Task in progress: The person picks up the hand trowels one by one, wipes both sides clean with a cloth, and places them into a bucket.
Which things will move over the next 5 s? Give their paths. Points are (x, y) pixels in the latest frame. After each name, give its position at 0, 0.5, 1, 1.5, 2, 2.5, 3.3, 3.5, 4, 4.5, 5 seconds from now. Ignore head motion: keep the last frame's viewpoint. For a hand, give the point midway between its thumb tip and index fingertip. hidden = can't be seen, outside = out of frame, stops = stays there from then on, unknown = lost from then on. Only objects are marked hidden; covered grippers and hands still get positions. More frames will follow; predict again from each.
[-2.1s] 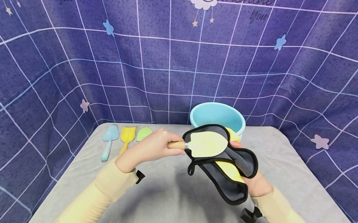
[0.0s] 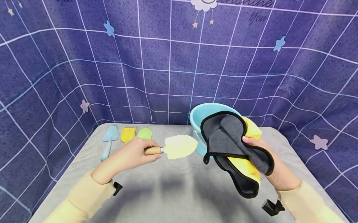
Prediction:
pale green trowel with wooden handle: (171, 148) (176, 132) (190, 119) (194, 114) (198, 114) (200, 116) (203, 123) (204, 123) (204, 125) (203, 125) (201, 125)
yellow and gray cloth: hidden (240, 147) (242, 147) (235, 152) (234, 154) (233, 154) (229, 158) (228, 159) stops
left hand: (156, 156) (159, 140) (173, 126) (180, 119) (186, 117) (188, 118) (193, 121) (194, 122) (198, 121) (201, 125) (201, 124)

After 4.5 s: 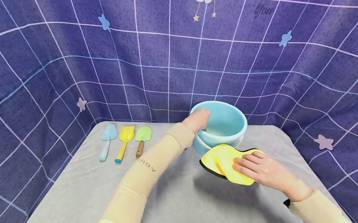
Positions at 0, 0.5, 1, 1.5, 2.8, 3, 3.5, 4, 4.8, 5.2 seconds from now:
yellow and gray cloth: (230, 164) (229, 164) (229, 169) (230, 170) (227, 175) (227, 174) (225, 175) (226, 174) (229, 172) (231, 170)
left hand: (202, 124) (202, 124) (195, 123) (173, 122) (138, 145) (136, 147) (137, 149) (136, 148) (132, 143) (131, 144)
right hand: (237, 165) (235, 165) (236, 165) (237, 167) (233, 172) (233, 173) (231, 172) (232, 172) (235, 171) (237, 168)

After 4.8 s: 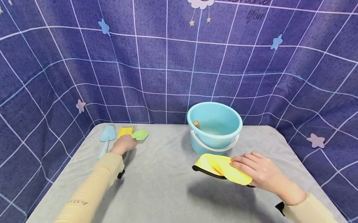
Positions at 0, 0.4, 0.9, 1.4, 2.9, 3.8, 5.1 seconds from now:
pale green trowel with wooden handle: (136, 138) (137, 139) (143, 141) (152, 144) (186, 157) (189, 157) (191, 157)
yellow and gray cloth: (224, 168) (226, 166) (226, 163) (225, 163) (212, 157) (213, 156) (223, 156)
left hand: (130, 143) (130, 144) (134, 146) (142, 149) (174, 160) (181, 162) (173, 164)
right hand: (230, 167) (232, 164) (233, 160) (233, 160) (221, 152) (208, 155) (215, 159)

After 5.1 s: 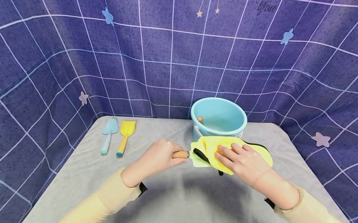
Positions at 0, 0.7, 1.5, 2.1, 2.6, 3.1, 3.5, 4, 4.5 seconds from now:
pale green trowel with wooden handle: (196, 155) (183, 153) (179, 154) (190, 158) (195, 159) (192, 157) (193, 158) (194, 160) (190, 159)
yellow and gray cloth: (228, 154) (231, 155) (230, 154) (224, 145) (213, 151) (215, 155) (216, 157) stops
left hand: (177, 161) (166, 160) (162, 160) (172, 164) (178, 163) (177, 162) (176, 162) (178, 163) (172, 163)
right hand: (219, 156) (225, 157) (234, 151) (230, 144) (216, 148) (210, 155) (210, 158) (211, 159) (214, 158)

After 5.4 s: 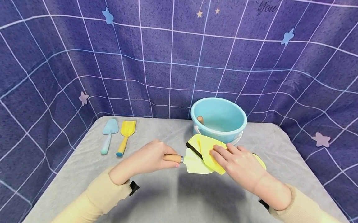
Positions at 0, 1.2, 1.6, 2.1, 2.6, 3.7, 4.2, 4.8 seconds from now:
pale green trowel with wooden handle: (191, 162) (175, 153) (179, 155) (188, 156) (188, 157) (193, 162) (191, 163) (183, 160)
yellow and gray cloth: (218, 155) (227, 153) (222, 147) (210, 149) (210, 156) (215, 160) (217, 160) (223, 159)
left hand: (174, 166) (157, 161) (162, 162) (170, 162) (172, 163) (176, 165) (174, 165) (166, 165)
right hand: (214, 153) (231, 153) (229, 148) (215, 148) (201, 158) (206, 162) (210, 161) (215, 158)

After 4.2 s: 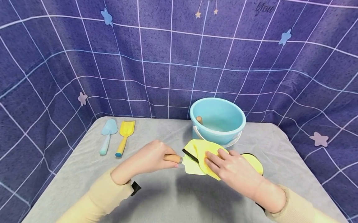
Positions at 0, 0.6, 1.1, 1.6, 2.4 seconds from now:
pale green trowel with wooden handle: (190, 162) (182, 160) (176, 155) (173, 145) (190, 140)
yellow and gray cloth: (216, 159) (222, 158) (225, 158) (226, 159) (213, 160)
left hand: (173, 165) (165, 165) (160, 162) (155, 153) (168, 148)
right hand: (209, 161) (214, 158) (217, 158) (218, 158) (211, 157)

